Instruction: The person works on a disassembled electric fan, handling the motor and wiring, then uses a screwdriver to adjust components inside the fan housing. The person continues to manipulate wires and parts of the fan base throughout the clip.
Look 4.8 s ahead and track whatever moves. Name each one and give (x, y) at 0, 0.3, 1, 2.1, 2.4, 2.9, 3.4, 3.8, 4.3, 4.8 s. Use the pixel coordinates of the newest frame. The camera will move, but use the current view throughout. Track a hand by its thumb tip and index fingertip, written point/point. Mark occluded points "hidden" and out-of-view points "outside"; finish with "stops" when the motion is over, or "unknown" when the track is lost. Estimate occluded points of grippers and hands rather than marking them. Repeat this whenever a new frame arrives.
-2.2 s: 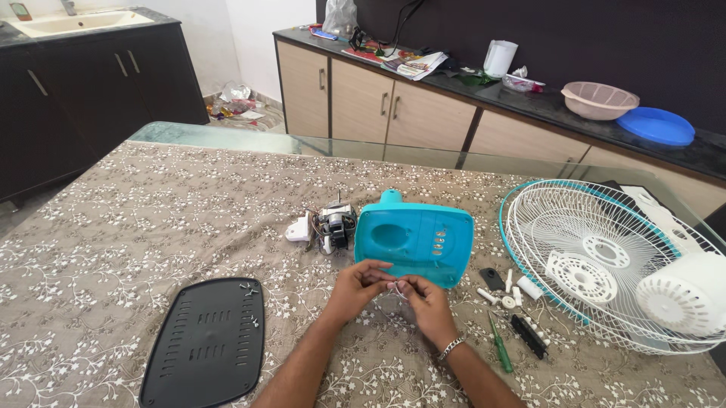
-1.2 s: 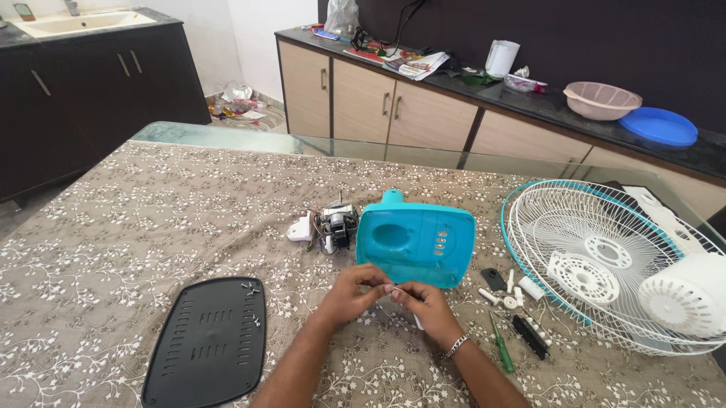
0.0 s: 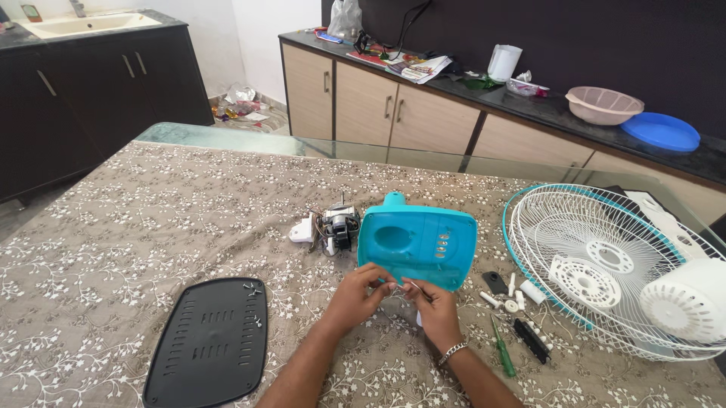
white capacitor with wire leads: (419, 317) (402, 297) (395, 306) (411, 299) (371, 329) (389, 282) (387, 282) (386, 282) (386, 283) (390, 293)
green-handled screwdriver: (503, 351) (503, 351) (503, 351) (463, 307) (430, 287) (432, 284) (429, 283) (430, 282) (427, 284) (437, 280)
left hand: (392, 286)/(390, 283) (375, 265)/(377, 269) (405, 295)/(404, 278) (419, 311)/(412, 293) (403, 309)/(402, 305) (398, 310)/(401, 304) (399, 309)/(400, 302) (400, 309)/(400, 302) (400, 310)/(400, 302) (405, 296)/(398, 276)
right hand: (409, 289)/(404, 281) (430, 276)/(411, 269) (425, 275)/(406, 275) (472, 294)/(458, 279) (437, 289)/(436, 262) (419, 288)/(411, 286) (415, 292)/(418, 292) (415, 288)/(419, 286) (413, 295)/(419, 294) (421, 288)/(426, 289)

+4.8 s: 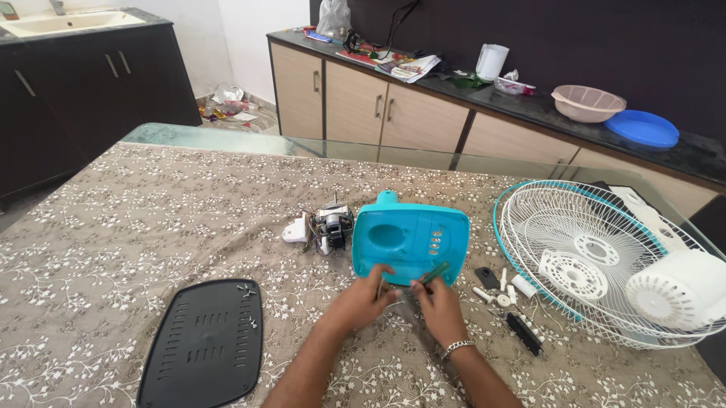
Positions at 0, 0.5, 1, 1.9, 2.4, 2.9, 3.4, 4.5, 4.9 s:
white capacitor with wire leads: (382, 290) (363, 325) (364, 326) (363, 327) (364, 327) (366, 328) (371, 328) (355, 330) (355, 331)
green-handled screwdriver: (429, 277) (431, 278) (418, 280) (416, 281) (416, 281) (425, 279) (430, 278) (419, 280) (415, 283)
left hand: (397, 293)/(390, 274) (392, 303)/(390, 298) (386, 307)/(391, 281) (386, 309)/(389, 282) (386, 308)/(390, 284) (393, 306)/(396, 289) (389, 321)/(388, 314) (387, 309)/(386, 302) (387, 310)/(386, 302)
right hand: (413, 284)/(418, 286) (415, 284)/(416, 287) (401, 291)/(405, 294) (400, 291)/(405, 295) (398, 291)/(404, 295) (408, 287)/(414, 291) (410, 285)/(414, 290) (402, 289)/(407, 294) (399, 292)/(405, 294)

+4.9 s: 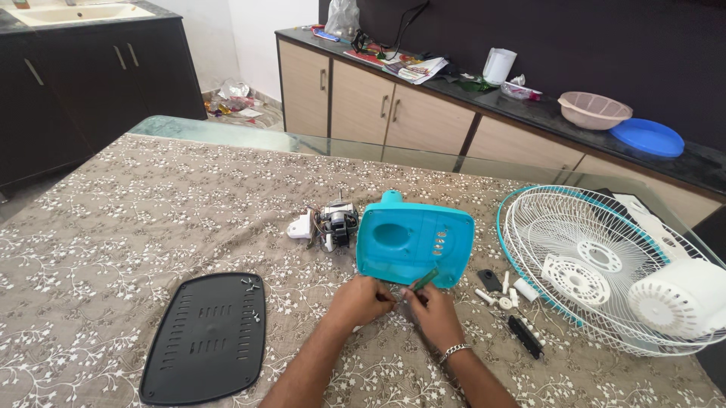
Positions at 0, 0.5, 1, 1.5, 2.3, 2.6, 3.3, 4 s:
white capacitor with wire leads: (358, 328) (358, 328) (358, 329) (371, 314) (394, 312) (402, 320) (389, 315) (388, 320)
green-handled screwdriver: (421, 282) (424, 281) (427, 279) (425, 295) (430, 300) hidden hidden hidden
left hand: (391, 308)/(390, 301) (392, 308)/(391, 302) (392, 308)/(390, 301) (384, 291)/(387, 284) (390, 280)/(387, 264) (396, 283)/(399, 281) (395, 278)/(399, 277) (399, 285)/(406, 279)
right hand: (404, 291)/(409, 293) (406, 289)/(410, 293) (410, 287)/(415, 293) (432, 313)/(433, 294) (430, 312)/(438, 299) (415, 292)/(415, 283) (413, 284)/(407, 283) (408, 290)/(401, 287)

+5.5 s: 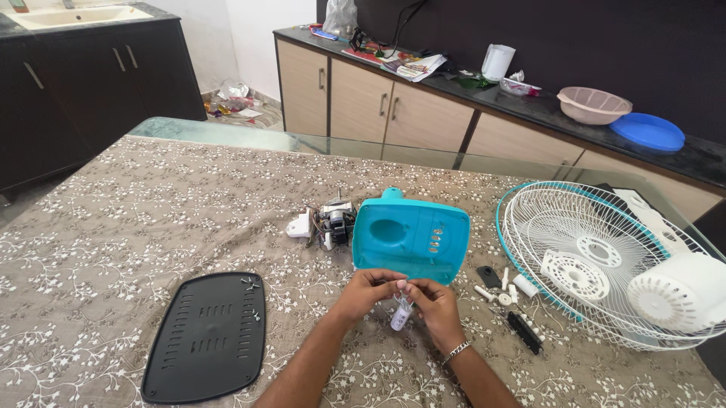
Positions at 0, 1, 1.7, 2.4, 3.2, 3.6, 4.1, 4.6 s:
white capacitor with wire leads: (400, 316) (394, 331) (387, 319) (407, 326) (414, 305) (409, 318) (416, 316) (462, 300)
left hand: (400, 284)/(404, 280) (400, 297)/(402, 297) (397, 281)/(401, 282) (397, 285)/(400, 286) (388, 271)/(393, 270) (384, 269)/(394, 269) (397, 278)/(394, 280) (366, 249)/(345, 239)
right hand: (411, 287)/(405, 285) (410, 298)/(400, 302) (411, 289)/(411, 282) (405, 296)/(399, 300) (395, 295)/(400, 287) (400, 292)/(393, 293) (412, 282)/(406, 285) (445, 293)/(450, 294)

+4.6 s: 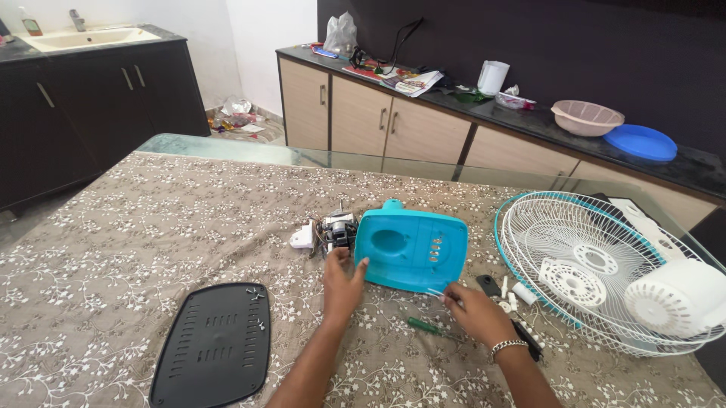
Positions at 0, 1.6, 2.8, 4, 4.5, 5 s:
white capacitor with wire leads: (456, 301) (502, 345) stops
green-handled screwdriver: (429, 328) hidden (440, 315) (455, 326) stops
fan motor with white bracket and wires: (337, 235) (337, 235) (336, 226) (336, 225) (321, 233) (392, 307)
right hand: (444, 301)/(448, 302) (359, 274)/(374, 267) (430, 317)/(429, 304) (353, 289)/(361, 292) (355, 299)/(363, 285) (386, 325)/(404, 287)

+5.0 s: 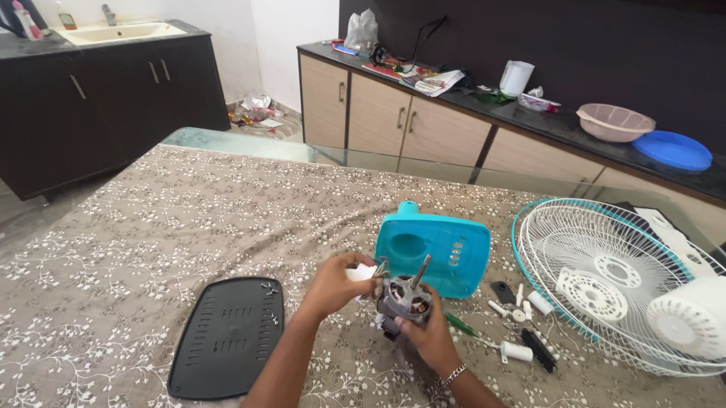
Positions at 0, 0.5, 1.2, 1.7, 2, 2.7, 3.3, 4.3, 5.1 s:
fan motor with white bracket and wires: (404, 303) (416, 308) (414, 305) (406, 308) (402, 309) (426, 299) (423, 314) (411, 322) (410, 316)
left hand: (377, 286)/(371, 266) (397, 296)/(383, 276) (381, 291)/(375, 264) (370, 266)/(372, 260) (365, 263)/(364, 264) (360, 276)/(357, 251) (382, 287)/(396, 287) (361, 266)/(364, 253) (385, 300)/(380, 288)
right hand: (398, 320)/(416, 285) (427, 307)/(425, 292) (403, 316)/(429, 288) (394, 328)/(421, 288) (392, 332)/(417, 290) (439, 297)/(429, 285) (447, 300)/(415, 296) (427, 313)/(405, 309) (411, 321)/(423, 294)

